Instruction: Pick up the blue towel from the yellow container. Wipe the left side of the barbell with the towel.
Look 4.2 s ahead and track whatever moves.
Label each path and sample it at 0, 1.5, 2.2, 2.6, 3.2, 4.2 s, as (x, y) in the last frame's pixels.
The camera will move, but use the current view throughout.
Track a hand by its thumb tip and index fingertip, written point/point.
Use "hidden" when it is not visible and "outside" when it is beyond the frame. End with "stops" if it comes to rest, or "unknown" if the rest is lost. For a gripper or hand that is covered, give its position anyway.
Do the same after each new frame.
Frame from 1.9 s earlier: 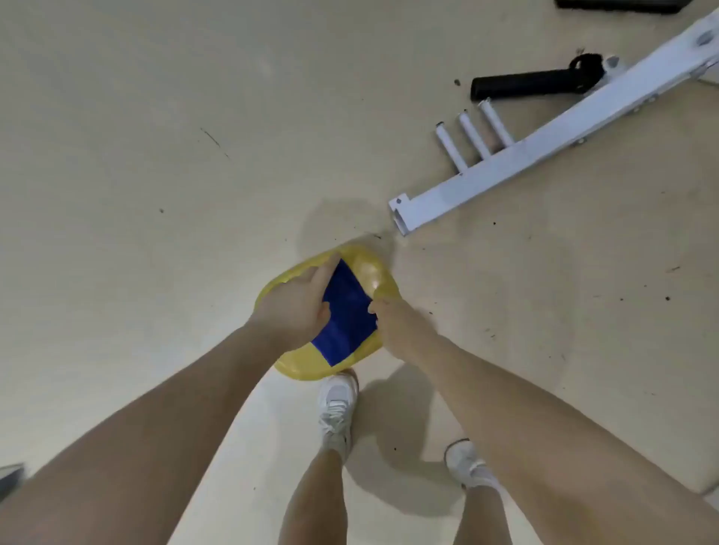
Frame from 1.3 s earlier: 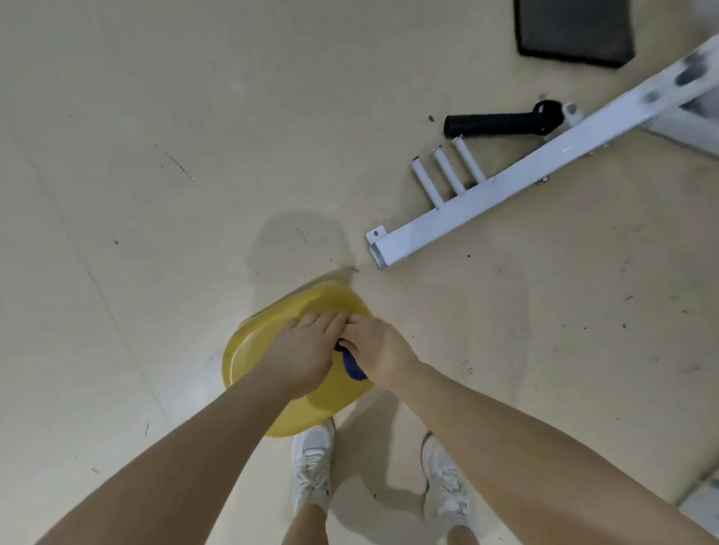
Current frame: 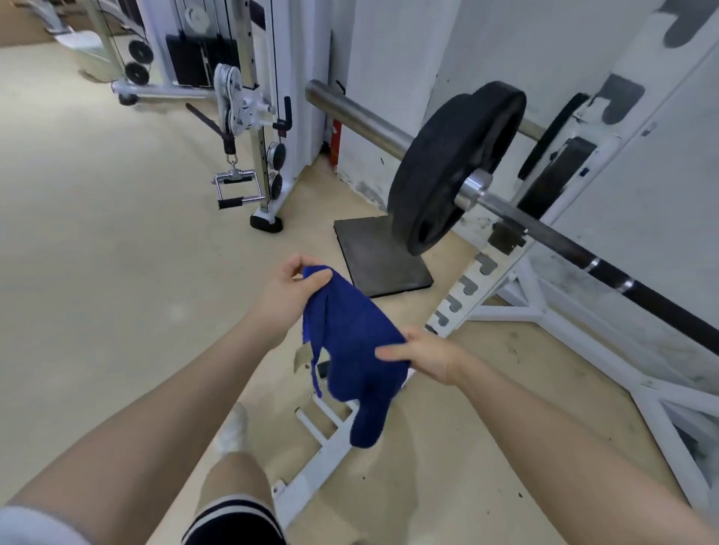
blue towel: (355, 343) (311, 115) (303, 100) (315, 87) (328, 113) (367, 137)
left hand: (328, 266)/(327, 270) (323, 67)/(329, 81) (317, 90)/(320, 90) (316, 93)/(328, 94) (315, 91)/(335, 86) (331, 99)/(348, 85)
right hand: (369, 354)/(362, 349) (345, 87)/(343, 98) (327, 74)/(332, 87) (319, 79)/(327, 90) (347, 90)/(353, 107) (379, 130)/(389, 123)

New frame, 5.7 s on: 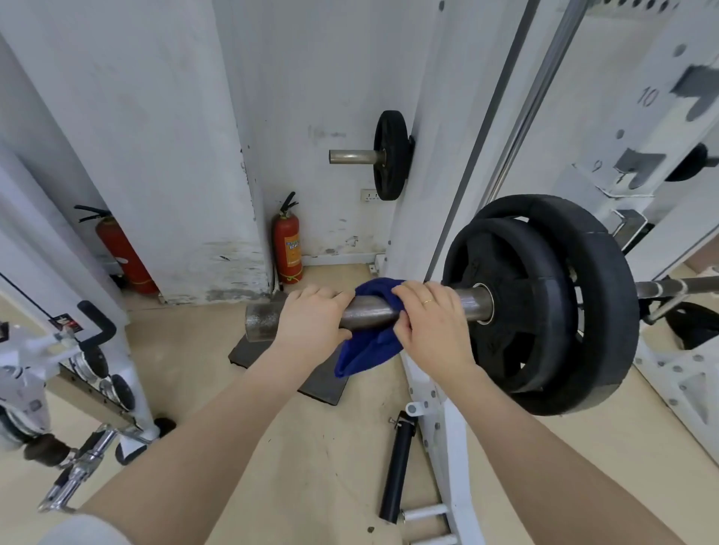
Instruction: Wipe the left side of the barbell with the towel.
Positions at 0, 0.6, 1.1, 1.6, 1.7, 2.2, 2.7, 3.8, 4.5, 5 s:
blue towel: (374, 335) (328, 354) (279, 371) (184, 358) (190, 361) (276, 416) (280, 358) (254, 351) (353, 350) (379, 317)
left hand: (355, 320)/(355, 276) (250, 329)/(260, 298) (220, 310)/(234, 287) (186, 341)/(206, 306) (177, 351)/(187, 335) (235, 318)/(248, 277) (262, 319)/(276, 293) (261, 319)/(274, 297) (264, 320)/(275, 295) (279, 315)/(288, 286)
right hand: (402, 311)/(398, 295) (335, 276)/(349, 294) (270, 294)/(273, 286) (199, 339)/(189, 320) (199, 356)/(189, 352) (293, 361)/(279, 376) (317, 327)/(299, 322) (307, 321)/(293, 311) (322, 296)/(358, 332) (343, 305)/(379, 295)

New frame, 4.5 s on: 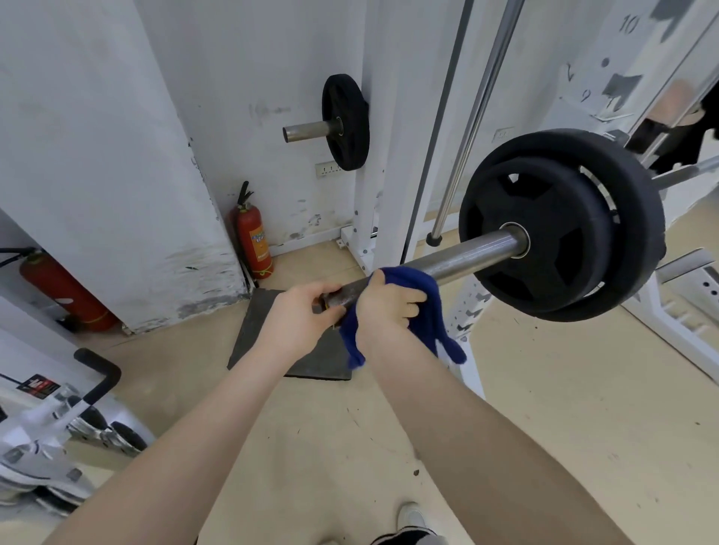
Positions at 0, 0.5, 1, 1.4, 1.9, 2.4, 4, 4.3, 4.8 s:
blue towel: (421, 311) (442, 274) (491, 247) (493, 259) (466, 263) (428, 266) (274, 397) (367, 347) (431, 299)
left hand: (342, 305)/(339, 280) (359, 295)/(353, 266) (416, 288)/(402, 256) (409, 288)/(398, 256) (408, 287)/(396, 254) (404, 287)/(392, 267) (268, 265)/(278, 257) (345, 311)/(337, 282) (342, 311)/(332, 283)
right hand: (380, 269)/(416, 295) (407, 271)/(433, 255) (478, 237)/(480, 239) (469, 223)/(472, 241) (439, 234)/(448, 253) (392, 255)/(395, 268) (292, 334)/(301, 345) (384, 317)/(363, 317) (443, 290)/(433, 283)

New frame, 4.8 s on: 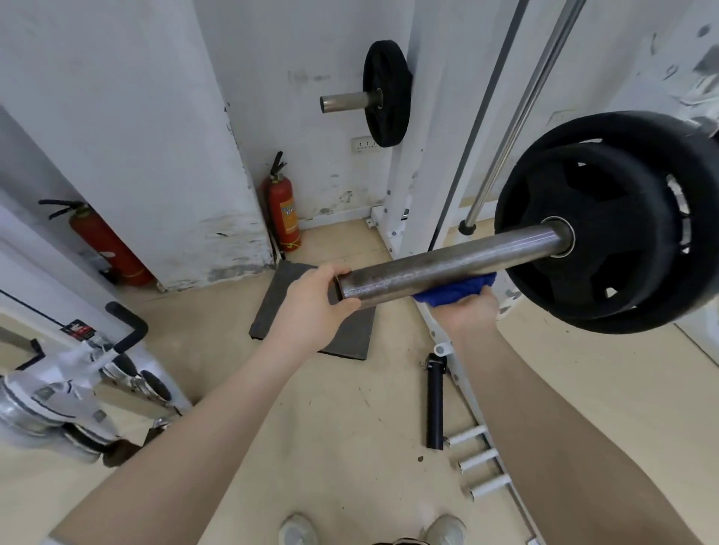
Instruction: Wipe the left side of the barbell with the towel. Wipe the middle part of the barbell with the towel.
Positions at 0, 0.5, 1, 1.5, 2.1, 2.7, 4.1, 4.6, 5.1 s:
blue towel: (454, 291) (534, 270) (486, 295) outside outside (637, 210) (639, 209) outside (683, 199)
left hand: (356, 295)/(349, 265) (437, 296)/(442, 261) (447, 274)/(446, 251) (705, 241)/(693, 221) outside outside/(679, 150) (692, 211)/(686, 146) (715, 228)/(716, 176) (631, 225)/(621, 203)
right hand: (467, 283)/(458, 275) (559, 260)/(554, 251) (504, 266)/(481, 259) outside outside (615, 225)/(604, 220) (619, 220)/(597, 199) outside (672, 215)/(653, 195)

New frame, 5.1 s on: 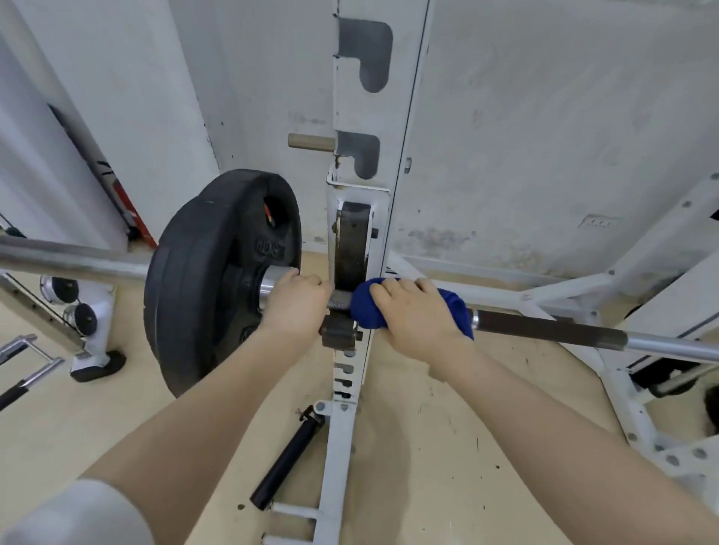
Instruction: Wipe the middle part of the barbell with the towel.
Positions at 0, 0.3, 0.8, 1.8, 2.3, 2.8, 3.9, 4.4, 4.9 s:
blue towel: (410, 306) (430, 314) (430, 309) (453, 314) (546, 333) (506, 375) (606, 375) (612, 315) (622, 327)
left hand: (313, 305)/(328, 281) (313, 298)/(329, 278) (310, 293)/(324, 280) (403, 294)/(413, 276) (447, 322)/(444, 297) (428, 315)/(442, 293) (473, 319)/(449, 296) (595, 336)/(581, 326) (593, 340)/(588, 325)
right hand: (382, 318)/(377, 288) (390, 336)/(390, 309) (385, 318)/(376, 293) (433, 343)/(427, 303) (534, 352)/(525, 323) (513, 368)/(519, 367) (636, 366)/(628, 351) (617, 331)/(607, 327) (641, 360)/(632, 346)

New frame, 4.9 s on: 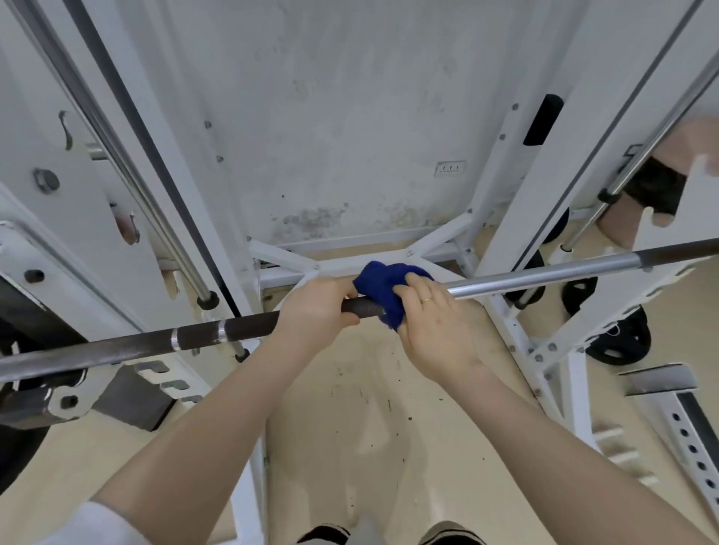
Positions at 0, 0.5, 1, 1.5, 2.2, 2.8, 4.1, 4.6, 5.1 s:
blue towel: (388, 288) (388, 284) (385, 294) (411, 299) (446, 199) (398, 311) (555, 276) (609, 267) (631, 263)
left hand: (357, 311)/(357, 296) (357, 314)/(355, 296) (347, 304)/(354, 306) (384, 297)/(377, 290) (380, 299)/(380, 295) (369, 304)/(368, 301) (449, 303)/(449, 283) (487, 323)/(488, 300) (473, 311)/(480, 300)
right hand: (405, 316)/(402, 303) (391, 302)/(392, 296) (392, 282)/(399, 291) (410, 270)/(416, 287) (474, 156)/(463, 166) (391, 320)/(397, 293) (532, 294)/(529, 284) (586, 282)/(577, 272) (614, 283)/(606, 269)

